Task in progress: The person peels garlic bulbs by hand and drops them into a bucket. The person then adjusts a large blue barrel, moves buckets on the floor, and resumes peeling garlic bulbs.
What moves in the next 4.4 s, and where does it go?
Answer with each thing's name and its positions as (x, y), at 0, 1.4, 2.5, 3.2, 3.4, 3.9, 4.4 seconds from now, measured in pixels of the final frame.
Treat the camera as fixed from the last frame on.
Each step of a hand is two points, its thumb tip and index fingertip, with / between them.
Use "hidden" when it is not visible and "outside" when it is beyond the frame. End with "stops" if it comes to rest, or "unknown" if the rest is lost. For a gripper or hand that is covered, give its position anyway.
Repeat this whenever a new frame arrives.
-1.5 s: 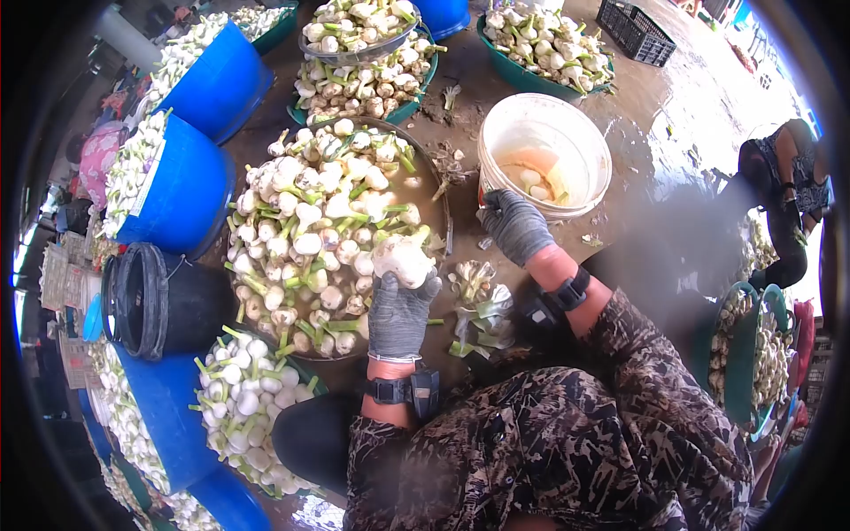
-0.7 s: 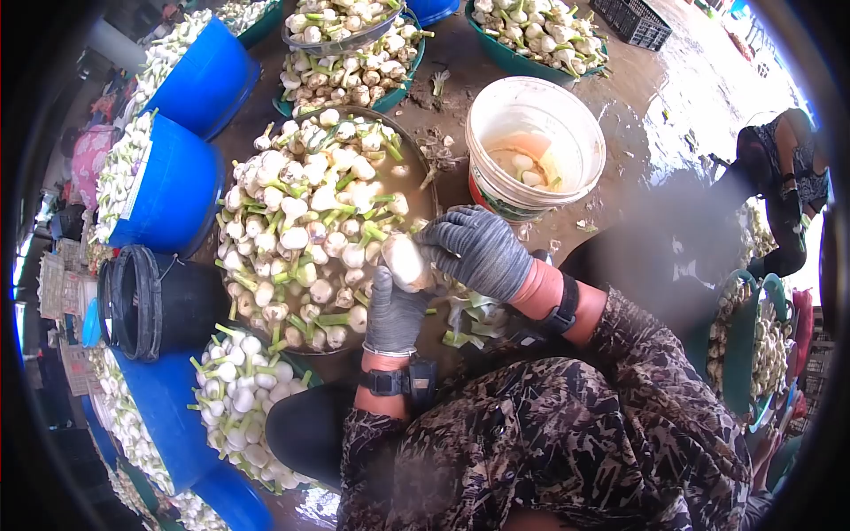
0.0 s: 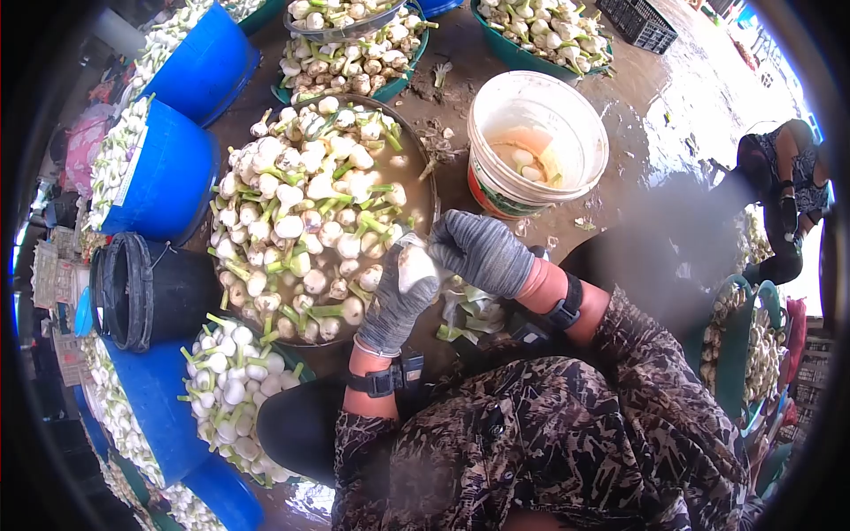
large garlic bulb with green stalk: (416, 267) (402, 256) (399, 251) (405, 251) (417, 258) (411, 257) (400, 298)
left hand: (437, 284)/(414, 239) (402, 268)/(396, 239) (414, 266)/(385, 232) (424, 265)/(396, 233) (431, 273)/(408, 237) (425, 274)/(399, 232) (362, 252)/(391, 259)
right hand: (434, 246)/(446, 239) (428, 227)/(432, 213) (452, 217)/(454, 221) (435, 245)/(438, 233) (444, 228)/(451, 221) (424, 297)/(429, 289) (422, 308)/(430, 286)

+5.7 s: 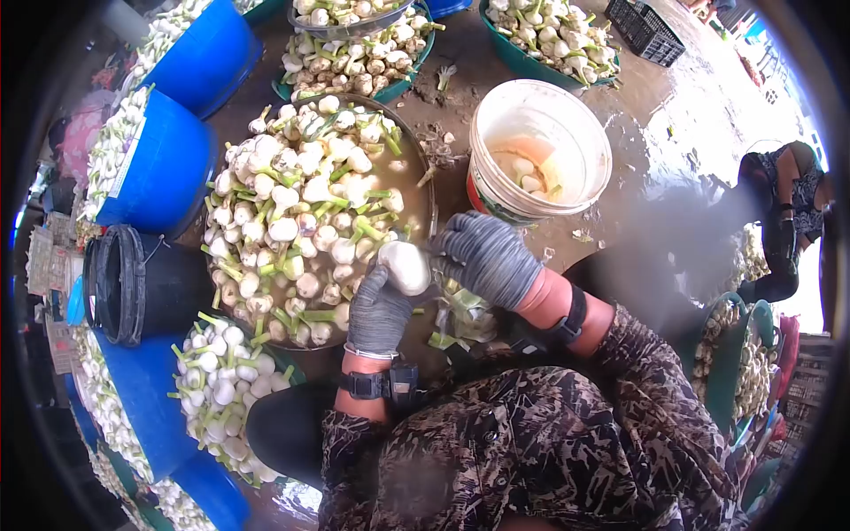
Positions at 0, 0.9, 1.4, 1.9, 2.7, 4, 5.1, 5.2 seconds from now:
large garlic bulb with green stalk: (405, 267) (404, 292) (403, 295) (442, 295) (406, 295) (407, 265) (523, 135) (545, 126)
left hand: (376, 268)/(397, 249) (397, 292)/(404, 271) (431, 307)/(396, 265) (416, 265)/(452, 260) (412, 315)/(397, 277) (418, 288)/(386, 247) (433, 316)/(425, 307) (453, 337)/(442, 323)
right hand: (442, 257)/(440, 244) (431, 283)/(428, 268) (445, 298)/(442, 287) (465, 281)/(462, 241) (436, 268)/(441, 256) (451, 221)/(443, 261) (537, 165)/(545, 150) (545, 150)/(557, 132)

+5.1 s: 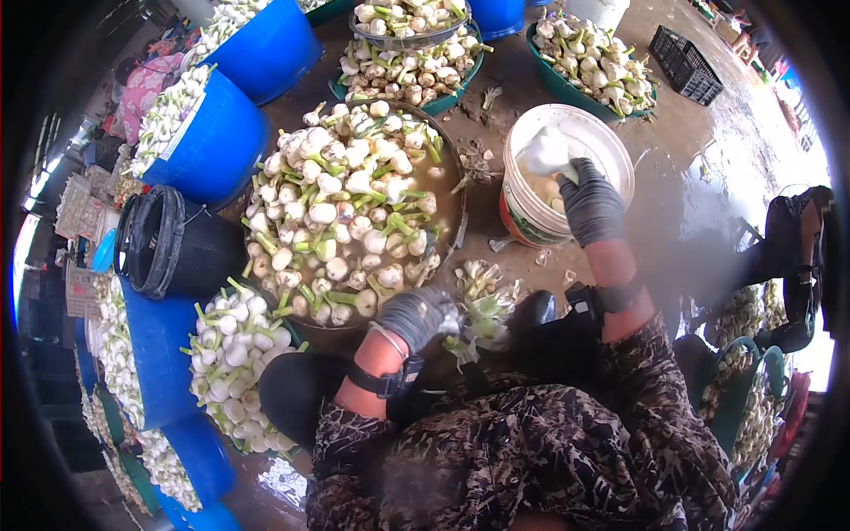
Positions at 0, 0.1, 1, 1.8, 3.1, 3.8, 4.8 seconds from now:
large garlic bulb with green stalk: (547, 151) (568, 145) hidden hidden hidden hidden hidden
garlic bulb with green stalk: hidden hidden (414, 231) (437, 253) (425, 255) (435, 267) (436, 274)
left hand: (446, 307)/(441, 299) (463, 331)/(455, 317) (398, 240)/(414, 225) (439, 268)/(427, 238) (439, 271)/(420, 235) (441, 284)/(429, 242) (454, 289)/(434, 253)
right hand: (557, 179)/(566, 166) (566, 167)/(580, 151) (444, 223)/(437, 215) (463, 247)/(468, 240) (482, 220)/(487, 216) (456, 257)/(462, 249) (459, 271)/(460, 261)

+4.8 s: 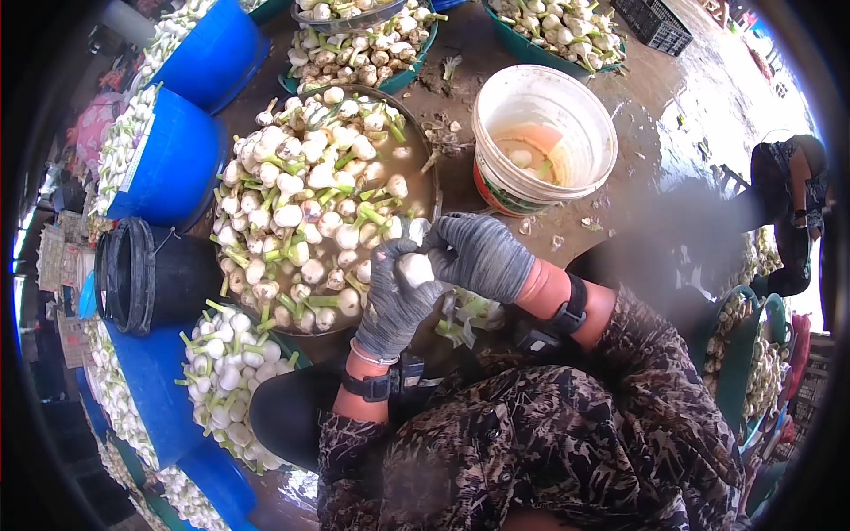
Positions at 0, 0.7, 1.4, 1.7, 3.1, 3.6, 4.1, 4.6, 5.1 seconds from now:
garlic bulb with green stalk: (416, 268) (421, 257) (376, 257) (449, 207) hidden hidden hidden hidden hidden
garlic bulb with green stalk: hidden hidden hidden hidden (421, 229) (427, 230) (410, 249) (423, 257) (424, 253)
left hand: (438, 282)/(410, 244) (440, 277)/(416, 229) (356, 242)/(369, 233) (419, 255)/(415, 235) (419, 241)/(410, 218) (433, 248)/(416, 221) (402, 253)/(406, 221) (437, 274)/(423, 228) (439, 279)/(416, 223)
right hand: (440, 261)/(440, 249) (440, 257)/(437, 245) (455, 285)/(459, 266) (459, 184)/(465, 179) (443, 222)/(454, 224) (457, 218)/(464, 213) (445, 226)/(436, 205) (443, 239)/(445, 233) (441, 241)/(444, 236)

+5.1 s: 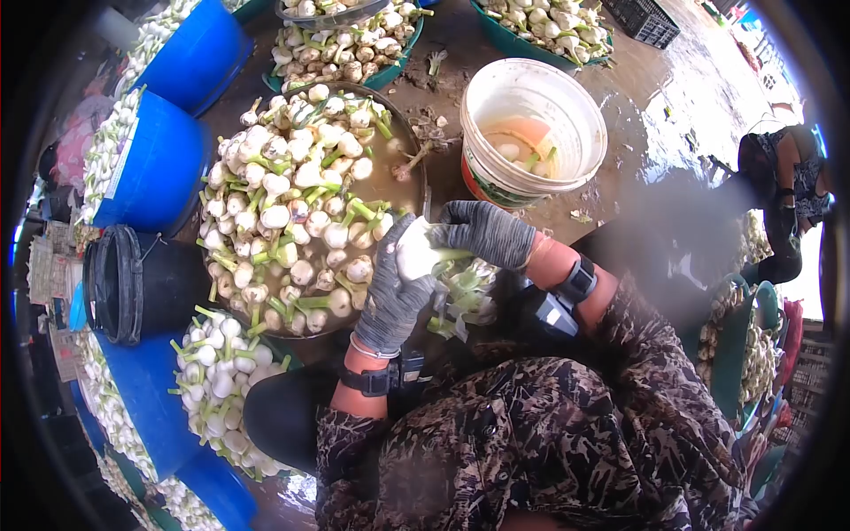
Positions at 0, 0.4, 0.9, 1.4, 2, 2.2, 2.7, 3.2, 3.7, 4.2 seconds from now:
garlic bulb with green stalk: (417, 251) (366, 242) (420, 219) (395, 230) (429, 270) (425, 261) (431, 252) hidden hidden hidden
garlic bulb with green stalk: hidden hidden hidden hidden hidden hidden hidden hidden (268, 220) (379, 243)
left hand: (433, 276)/(408, 220) (339, 235)/(375, 232) (402, 249)/(396, 220) (406, 242)/(384, 207) (409, 249)/(421, 245) (397, 247)/(429, 251) (420, 254)/(434, 230) (355, 247)/(351, 225) (268, 274)/(273, 253) (373, 247)/(376, 228)
right hand: (434, 238)/(436, 232) (450, 309)/(453, 284) (430, 177)/(405, 185) (423, 211)/(407, 206) (446, 243)/(449, 231) (452, 227)/(452, 217) (461, 202)/(460, 210) (421, 136)/(415, 151) (266, 238)/(277, 210) (405, 250)/(373, 211)

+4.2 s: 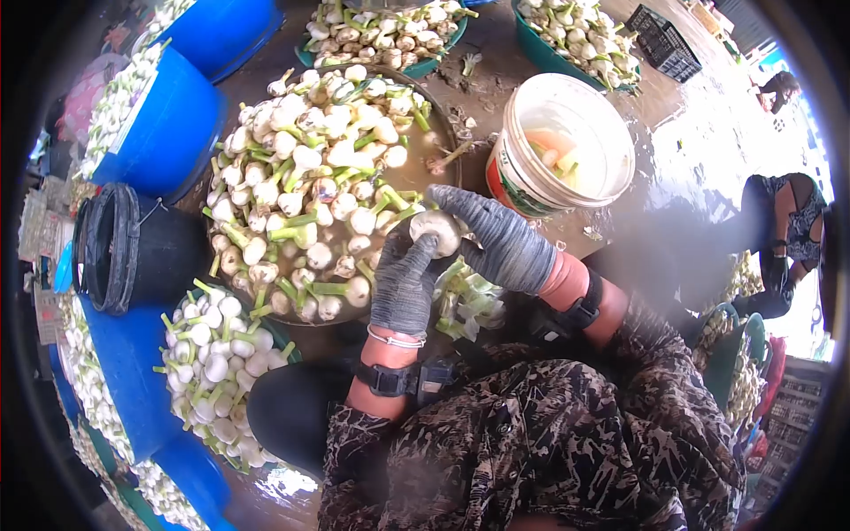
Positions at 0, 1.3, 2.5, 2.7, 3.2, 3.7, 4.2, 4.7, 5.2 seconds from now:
garlic bulb with green stalk: (434, 232) (466, 235) (459, 236) (464, 227) (454, 226) hidden hidden hidden hidden
garlic bulb with green stalk: hidden hidden hidden hidden hidden hidden (388, 214) (462, 219) (468, 222)
left hand: (427, 236)/(428, 217) (484, 251)/(462, 211) (478, 258)/(457, 226) (473, 254)/(461, 225) (467, 242)/(445, 203) (402, 236)/(385, 215) (359, 239)/(387, 229) (461, 224)/(444, 207) (467, 232)/(455, 206)
right hand: (460, 242)/(438, 199) (490, 232)/(496, 225) (485, 241)/(496, 236) (490, 230)/(495, 229) (498, 234)/(509, 220) (460, 165)/(455, 171) (408, 206)/(402, 201) (502, 213)/(504, 203) (535, 175)/(538, 176)

